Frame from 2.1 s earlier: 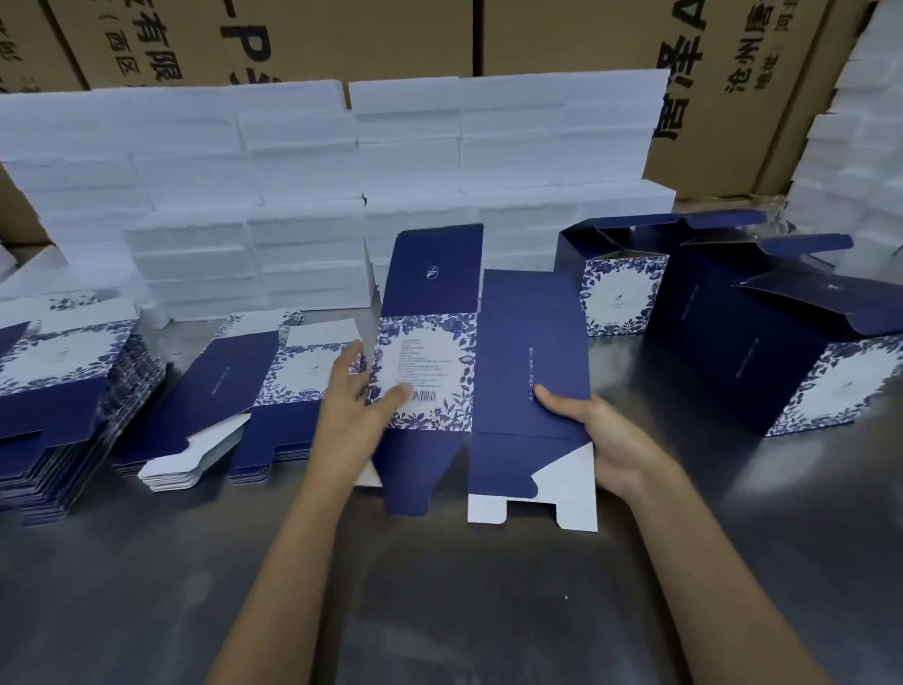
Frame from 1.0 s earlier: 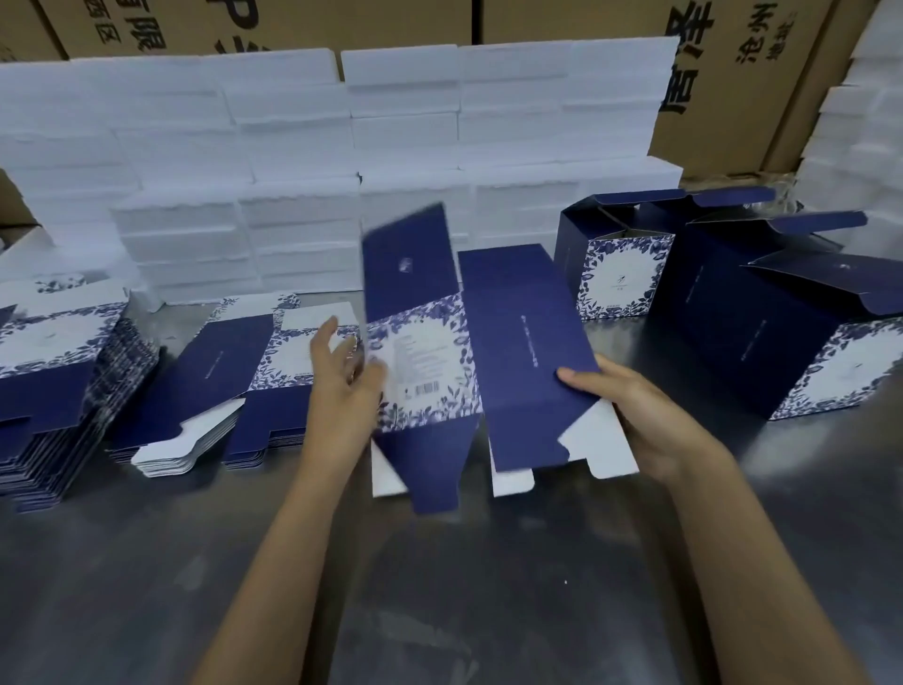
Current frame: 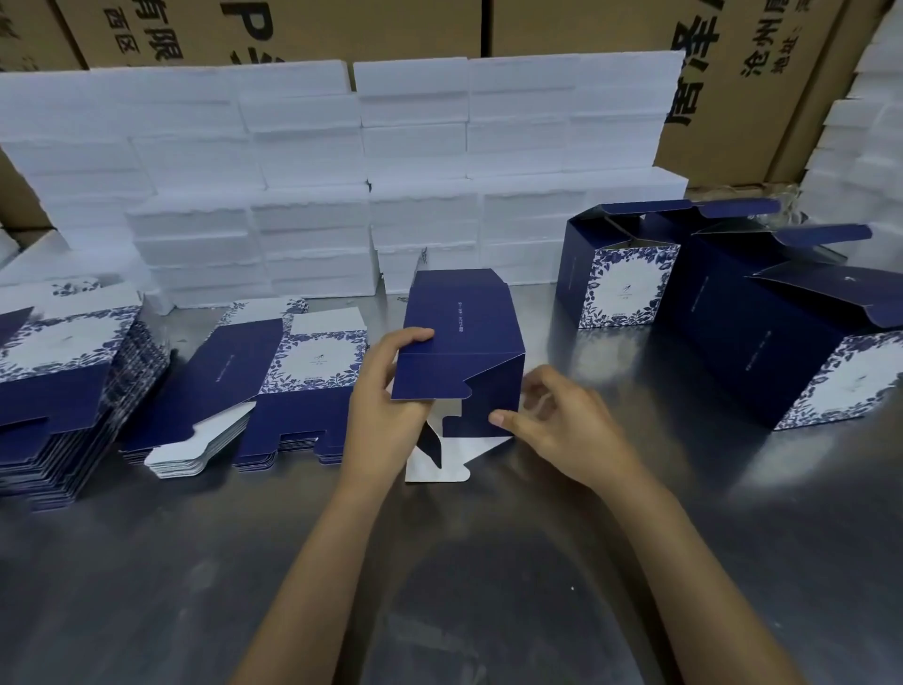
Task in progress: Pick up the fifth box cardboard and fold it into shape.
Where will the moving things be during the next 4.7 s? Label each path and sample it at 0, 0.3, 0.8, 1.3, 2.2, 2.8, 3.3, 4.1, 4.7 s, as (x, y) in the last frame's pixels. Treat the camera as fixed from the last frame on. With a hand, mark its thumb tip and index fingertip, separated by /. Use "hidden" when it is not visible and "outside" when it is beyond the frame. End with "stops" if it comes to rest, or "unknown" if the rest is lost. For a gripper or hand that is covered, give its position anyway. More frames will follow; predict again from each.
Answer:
left hand: (442, 383)/(430, 331) (436, 384)/(430, 335) (436, 384)/(430, 332) (468, 429)/(451, 330) (450, 413)/(456, 338) (466, 369)/(466, 346) (446, 368)/(450, 342) (464, 444)/(466, 466) (435, 358)/(441, 346)
right hand: (493, 414)/(513, 402) (496, 409)/(527, 425) (501, 372)/(535, 397) (499, 367)/(506, 331) (509, 364)/(513, 344) (477, 367)/(478, 346) (510, 365)/(506, 347) (499, 383)/(501, 331) (453, 366)/(460, 346)

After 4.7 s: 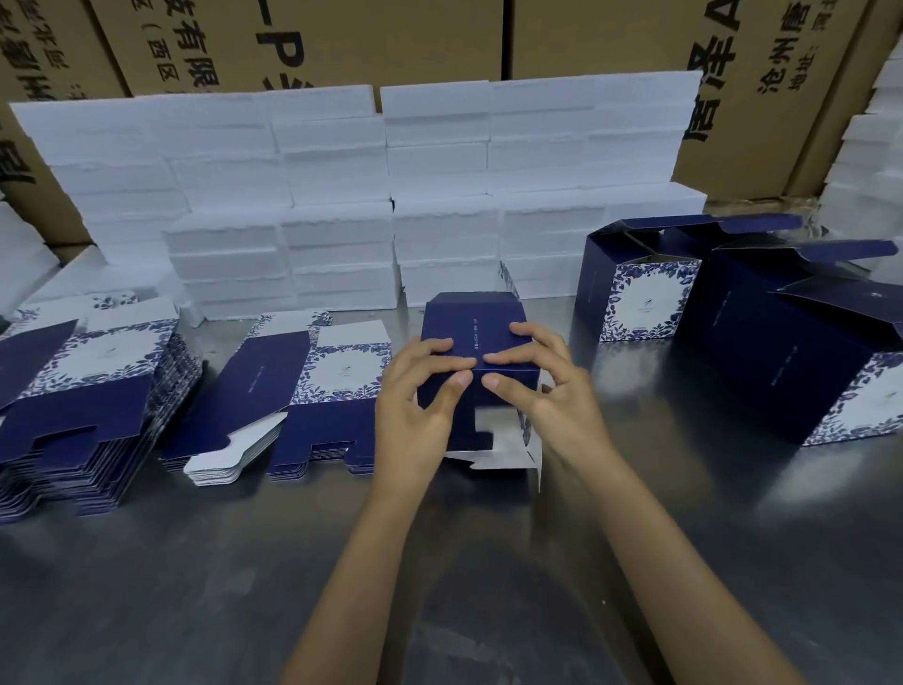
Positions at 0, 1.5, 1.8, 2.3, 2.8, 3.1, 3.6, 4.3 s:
navy floral cardboard box: (477, 374) (480, 365) (482, 366) (487, 373) (502, 373) (509, 373) (506, 375) (531, 385)
left hand: (464, 372)/(471, 360) (502, 450)/(489, 389) (496, 446)/(487, 392) (484, 424)/(464, 371) (491, 437)/(453, 337) (499, 435)/(453, 337) (445, 369)/(452, 345) (467, 374)/(468, 335)
right hand: (482, 379)/(489, 360) (548, 383)/(517, 362) (559, 425)/(524, 375) (510, 429)/(526, 370) (521, 399)/(531, 372) (527, 398)/(536, 375) (552, 369)/(536, 364) (584, 364)/(590, 333)

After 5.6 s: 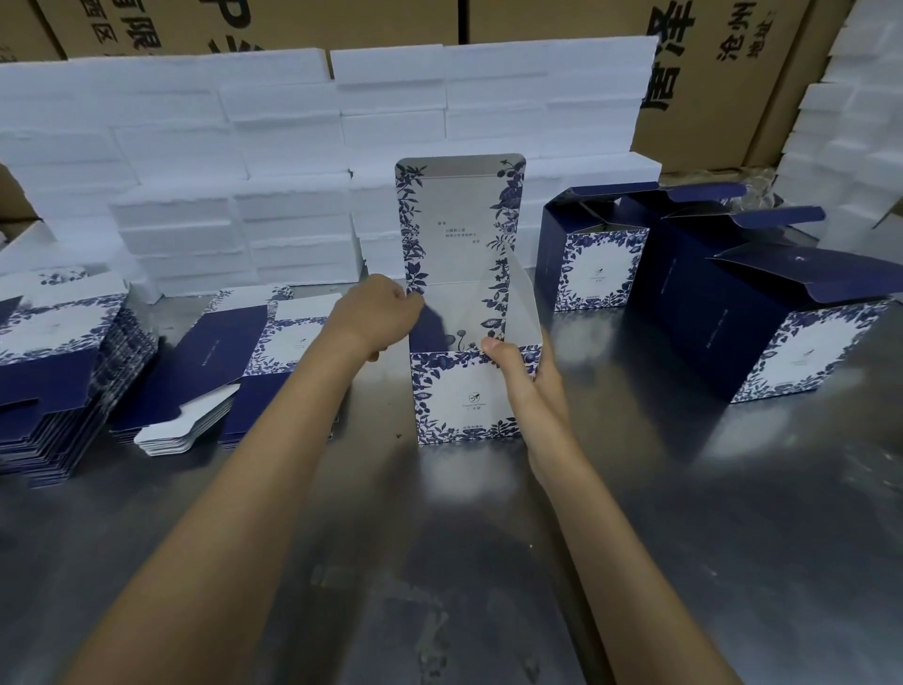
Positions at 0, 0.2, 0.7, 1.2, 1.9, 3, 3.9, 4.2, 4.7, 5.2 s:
navy floral cardboard box: (470, 356) (470, 358) (439, 379) (444, 384) (456, 383) (465, 400) (465, 398) (459, 396) (462, 394) (554, 356)
left hand: (413, 294)/(395, 314) (412, 281)/(396, 301) (396, 335)/(400, 304) (394, 348)/(388, 300) (399, 344)/(375, 293) (422, 298)/(429, 310) (428, 316)/(423, 316) (443, 388)/(442, 356) (448, 395)/(448, 369) (533, 359)/(560, 328)
right hand: (482, 344)/(504, 310) (483, 348)/(503, 312) (487, 321)/(468, 331) (476, 338)/(531, 353) (484, 312)/(481, 282) (452, 298)/(451, 314) (450, 326)/(467, 327) (459, 395)/(449, 338) (474, 393)/(469, 356) (531, 374)/(572, 354)

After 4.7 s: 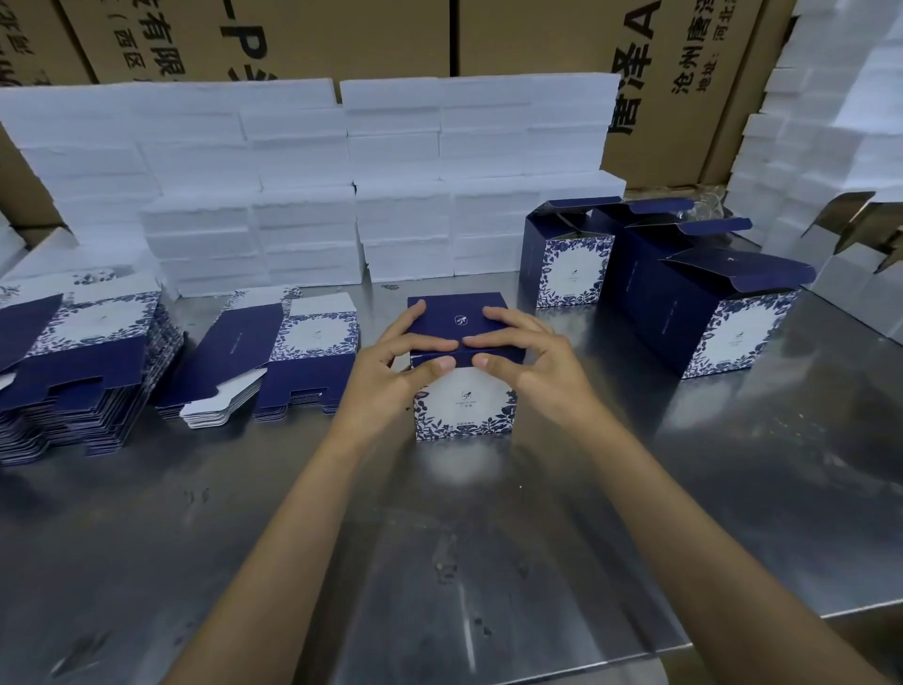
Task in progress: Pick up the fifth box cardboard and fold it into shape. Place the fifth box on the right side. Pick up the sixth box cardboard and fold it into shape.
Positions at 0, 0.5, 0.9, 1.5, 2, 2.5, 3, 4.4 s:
navy floral cardboard box: (463, 367) (536, 338) (593, 304) (588, 266) (587, 280) stops
navy floral cardboard box: (274, 354) (274, 354) (274, 354) (274, 354) (274, 354) (273, 346) (286, 322) (453, 322)
left hand: (454, 364)/(454, 342) (520, 337)/(541, 313) (580, 298)/(595, 279) (565, 290)/(555, 244) (391, 353)/(397, 318) (265, 359)/(267, 330) (270, 346)/(272, 313) (415, 342)/(352, 296)
right hand: (474, 363)/(469, 333) (518, 350)/(551, 334) (565, 312)/(602, 300) (571, 286)/(603, 248) (435, 367)/(452, 340) (278, 362)/(352, 326) (367, 324)/(363, 306) (528, 314)/(505, 314)

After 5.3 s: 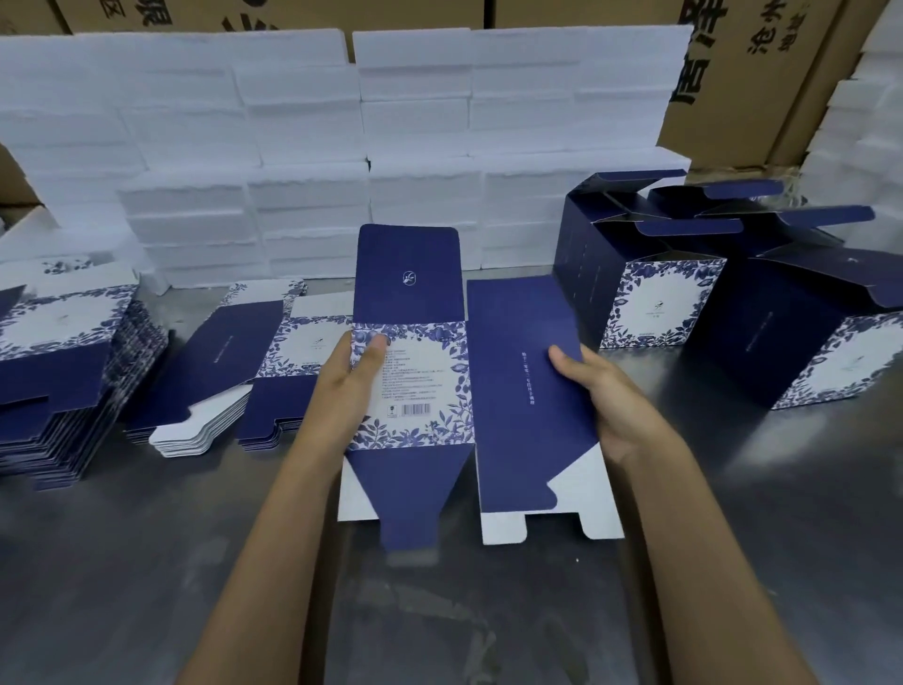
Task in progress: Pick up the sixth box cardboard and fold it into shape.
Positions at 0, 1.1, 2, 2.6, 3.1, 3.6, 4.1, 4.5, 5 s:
navy floral cardboard box: (473, 388) (458, 354) (447, 348) (453, 347) (460, 345) (471, 337) (474, 339) (470, 337) (466, 327)
left hand: (380, 328)/(363, 315) (464, 352)/(432, 296) (427, 351)/(419, 311) (442, 360)/(428, 311) (466, 404)/(432, 290) (450, 346)/(451, 316) (457, 344)/(461, 323) (450, 344)/(460, 321) (430, 375)/(425, 358)
right hand: (544, 350)/(526, 344) (482, 377)/(483, 330) (478, 411)/(519, 422) (482, 376)/(526, 398) (480, 346)/(492, 302) (487, 348)/(489, 315) (491, 340)/(491, 319) (505, 333)/(505, 306) (503, 331)/(514, 299)

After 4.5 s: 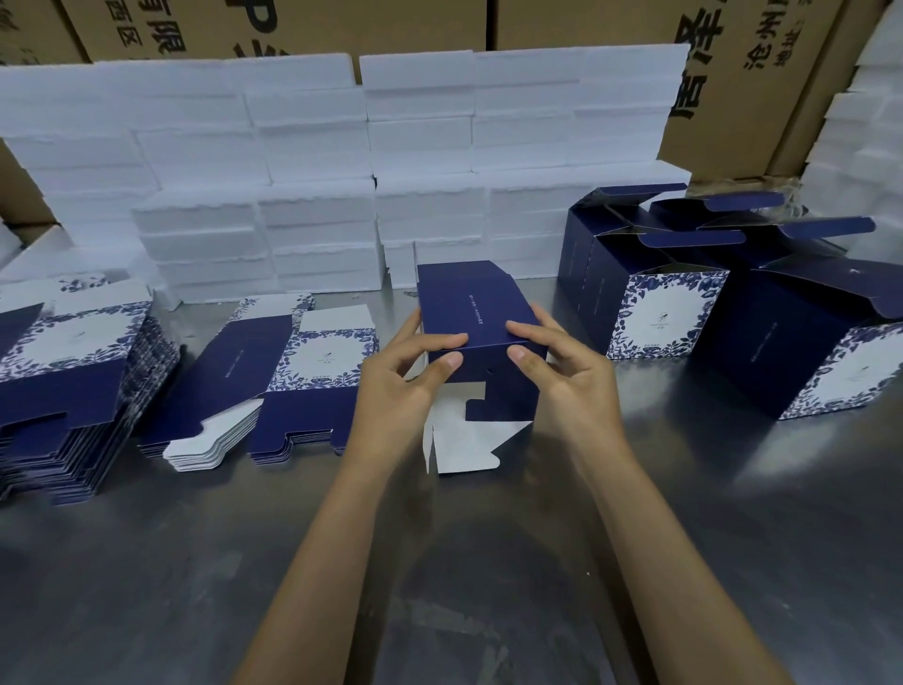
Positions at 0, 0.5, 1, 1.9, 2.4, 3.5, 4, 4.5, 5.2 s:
navy floral cardboard box: (477, 350) (473, 340) (465, 333) (479, 352) (485, 354) (477, 342) (473, 344) (487, 345) (484, 315)
left hand: (458, 358)/(467, 335) (437, 388)/(432, 371) (405, 342)/(394, 292) (473, 360)/(476, 337) (463, 353)/(474, 337) (496, 418)/(475, 358) (478, 392)/(450, 336) (466, 400)/(439, 318) (462, 353)/(382, 304)
right hand: (511, 346)/(512, 320) (510, 344)/(519, 312) (477, 361)/(494, 315) (486, 365)/(485, 334) (500, 353)/(494, 331) (551, 387)/(532, 317) (491, 411)/(503, 344) (497, 369)/(524, 344) (534, 345)/(525, 337)

